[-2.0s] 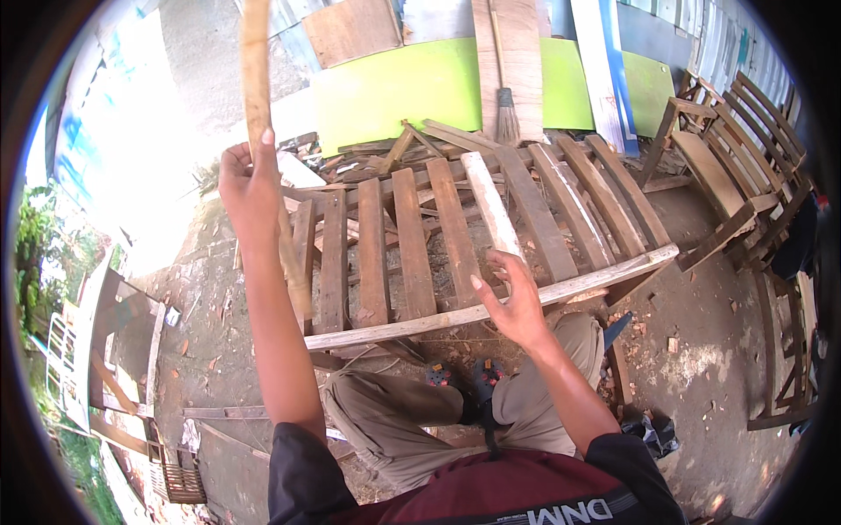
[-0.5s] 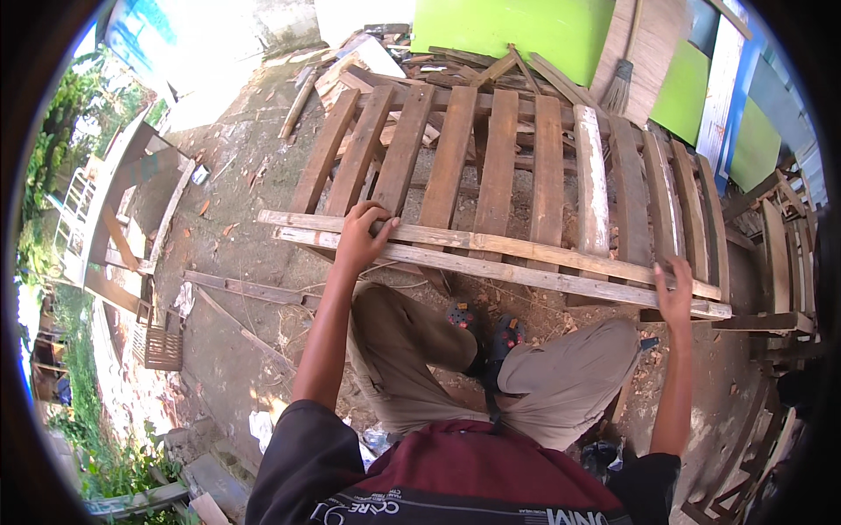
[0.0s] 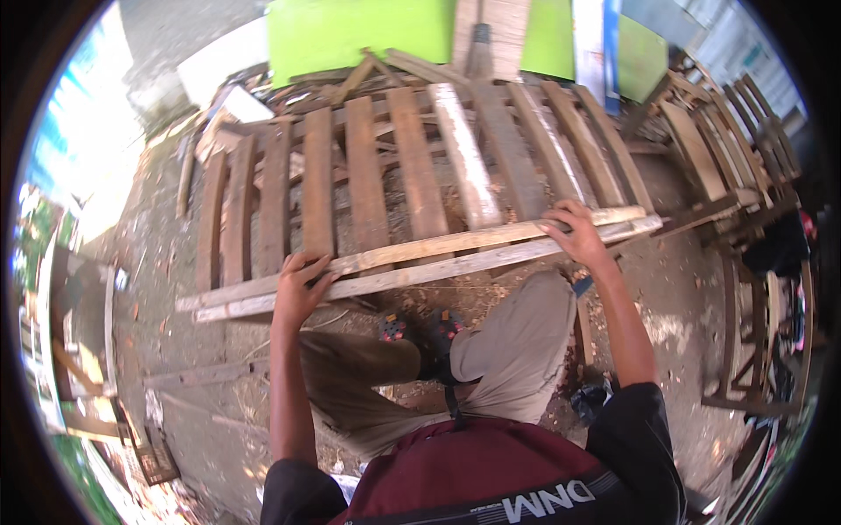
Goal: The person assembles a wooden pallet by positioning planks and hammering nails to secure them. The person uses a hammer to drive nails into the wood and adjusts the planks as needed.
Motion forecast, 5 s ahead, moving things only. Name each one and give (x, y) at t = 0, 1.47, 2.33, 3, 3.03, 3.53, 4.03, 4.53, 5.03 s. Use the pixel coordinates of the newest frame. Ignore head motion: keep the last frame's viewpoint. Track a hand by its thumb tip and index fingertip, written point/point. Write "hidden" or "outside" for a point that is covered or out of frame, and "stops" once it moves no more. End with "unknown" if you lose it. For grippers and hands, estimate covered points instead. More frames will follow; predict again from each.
long pale wooden strip: (427, 247) (445, 253) (441, 252) (413, 258) (412, 257) (412, 251) (427, 248) (428, 248) (435, 245)
left hand: (332, 277)/(329, 258) (391, 272)/(386, 254) (411, 267)/(402, 253) (197, 310)/(194, 306) (199, 309)/(198, 302) (197, 298)/(197, 298) (193, 299)/(193, 300) (186, 301)/(188, 303) (214, 277)/(193, 278)
right hand: (545, 229)/(547, 217) (573, 214)/(577, 215) (588, 205)/(594, 211) (590, 202)/(594, 203) (591, 202)/(595, 203) (595, 203)/(598, 207) (585, 208)/(592, 213) (538, 230)/(549, 219) (545, 227)/(549, 219)

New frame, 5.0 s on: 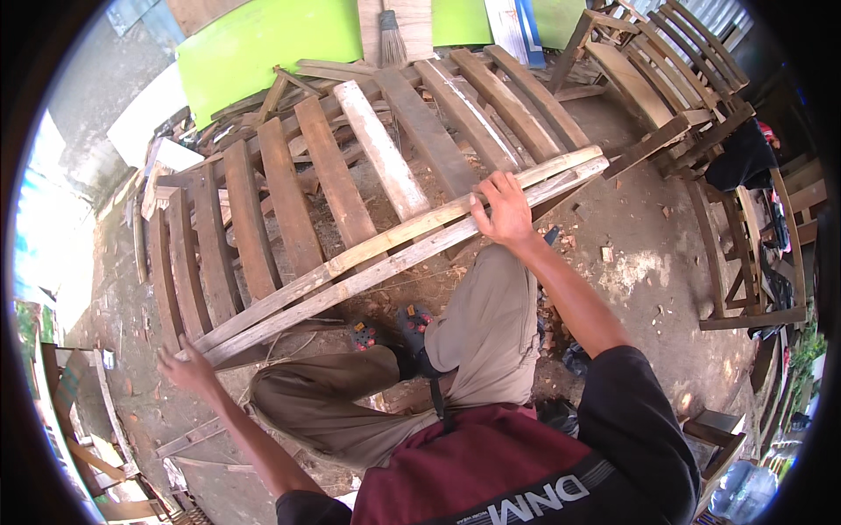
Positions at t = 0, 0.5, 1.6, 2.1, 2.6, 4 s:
left hand: (179, 339)/(161, 345) (362, 296)/(327, 259) (346, 299)/(332, 267) (341, 287)/(334, 263) (360, 294)/(331, 255) (287, 403)/(299, 406)
right hand: (477, 199)/(480, 189) (455, 212)/(467, 194) (399, 283)/(393, 233) (409, 276)/(401, 229) (398, 278)/(394, 226) (350, 343)/(351, 346)

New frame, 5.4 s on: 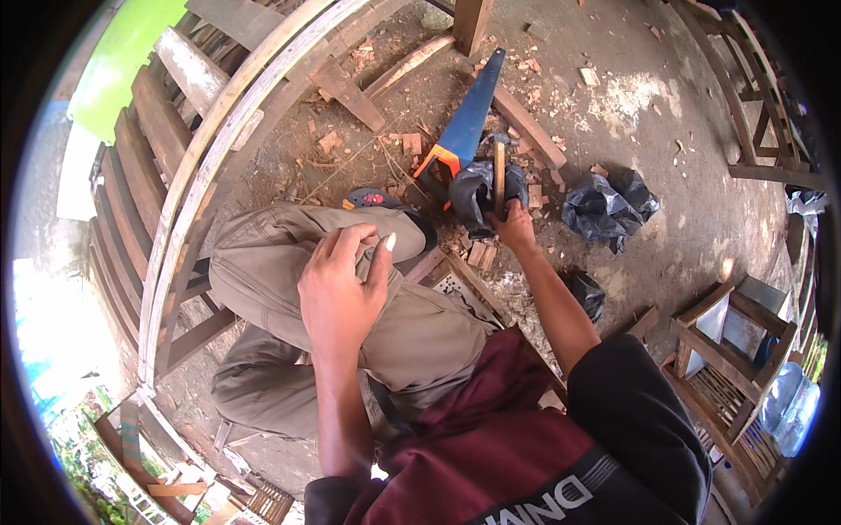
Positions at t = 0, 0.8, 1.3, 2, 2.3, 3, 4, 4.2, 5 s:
claw hammer with wooden handle: (499, 175) (523, 178) (523, 178) (522, 172) (521, 169) (516, 166) outside outside outside
small metal nail: hidden hidden hidden (441, 208) (434, 240) outside outside stops
left hand: (383, 243)/(370, 232) (373, 252)/(358, 240) (374, 247)/(360, 234) (403, 272)/(402, 250) (423, 257)/(422, 245) outside outside outside outside
right hand: (490, 215)/(508, 204) (503, 216)/(513, 214) (500, 212)/(504, 215) (447, 196)/(445, 197) (513, 196)/(528, 188) (504, 183)/(530, 188) outside/(537, 26) outside/(540, 13) outside

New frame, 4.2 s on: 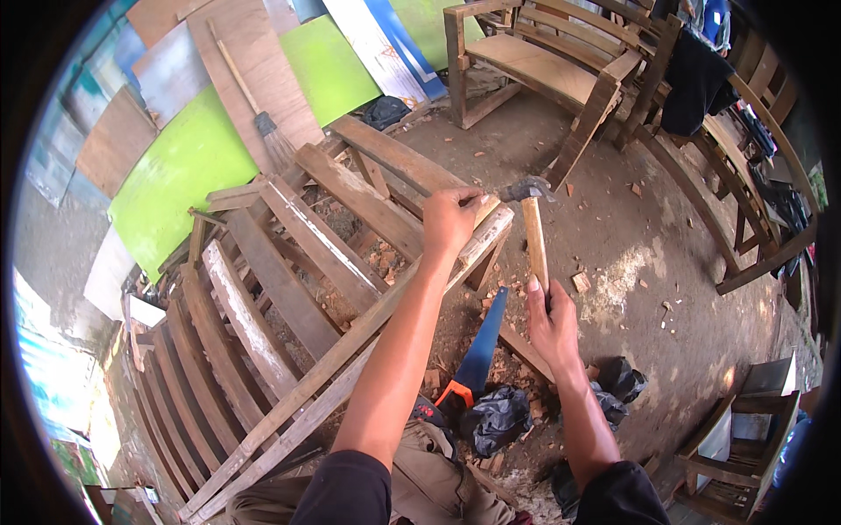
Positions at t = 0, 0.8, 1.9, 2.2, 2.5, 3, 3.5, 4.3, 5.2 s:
claw hammer with wooden handle: (535, 240) (523, 219) (527, 212) (525, 219) (540, 194) (534, 205) (525, 209) (552, 228) (523, 216)
left hand: (484, 196)/(479, 191) (482, 200)/(479, 194) (483, 201)/(482, 195) (482, 204)/(481, 196) (485, 203)/(485, 195) (488, 207)/(487, 199) (485, 209)/(485, 201) (468, 228)/(455, 213) (469, 229)/(459, 217)
right hand: (532, 280)/(534, 299) (534, 252)/(548, 267) (538, 243)/(552, 259) (539, 245)/(554, 258) (549, 233)/(563, 246) (542, 245)/(554, 260) (535, 243)/(550, 259) (553, 277)/(560, 294) (532, 256)/(545, 267)

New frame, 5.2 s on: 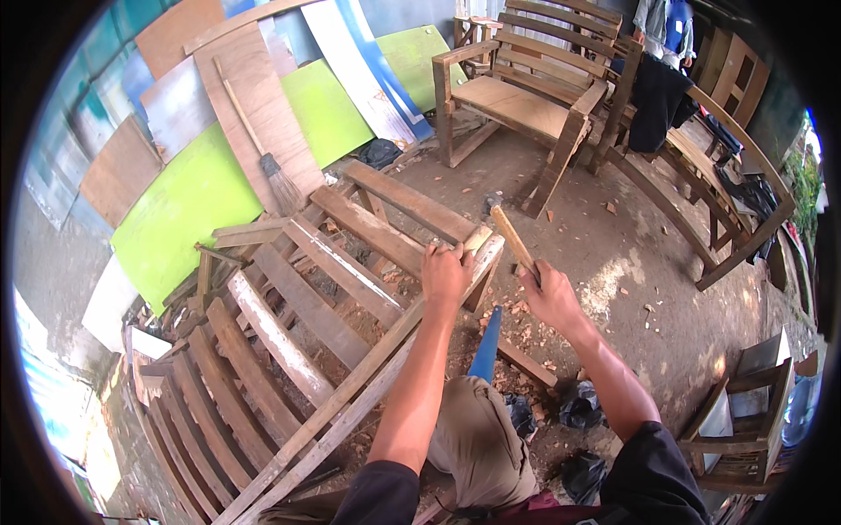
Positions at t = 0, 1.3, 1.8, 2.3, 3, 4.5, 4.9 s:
claw hammer with wooden handle: (514, 240) (510, 238) (519, 205) (511, 226) (520, 232) (525, 231) (516, 239)
left hand: (469, 255)/(460, 246) (473, 256)/(461, 246) (470, 254)/(460, 244) (468, 255)/(458, 246) (493, 268)/(460, 244) stops
right hand: (524, 270)/(534, 279) (524, 262)/(534, 270) (526, 249)/(536, 258) (526, 253)/(535, 257) (530, 261)/(543, 276) (528, 270)/(537, 266) (526, 267)/(536, 273)

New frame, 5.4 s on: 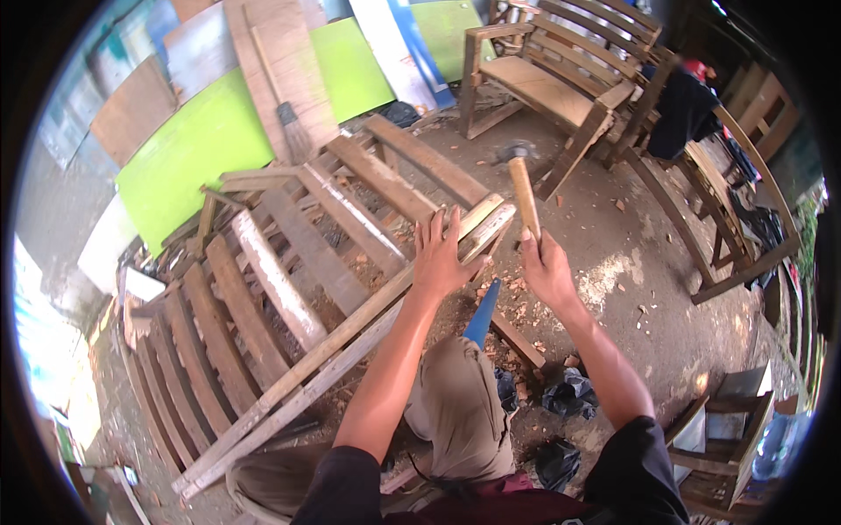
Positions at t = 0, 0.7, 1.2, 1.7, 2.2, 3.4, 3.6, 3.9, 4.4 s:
long pale wooden strip: (286, 383) (286, 383) (286, 383) (285, 367) (299, 354) (281, 377) stops
claw hammer with wooden handle: (524, 197) (269, 345) (279, 340) (286, 332) (225, 385) (304, 387) (466, 359) (517, 381) (518, 383)
left hand: (481, 258)/(453, 212) (261, 413)/(244, 402) (212, 426)/(197, 423) (177, 463)/(176, 460) (176, 464)/(177, 462) (261, 451)/(257, 439) (376, 437)/(376, 420) (437, 431)/(432, 418) (430, 432)/(422, 419)
right hand: (522, 237)/(527, 250) (299, 367)/(301, 349) (306, 364)/(303, 341) (310, 362)/(308, 338) (248, 411)/(252, 396) (317, 430)/(326, 420) (458, 394)/(469, 390) (514, 399)/(523, 396) (507, 404)/(511, 400)

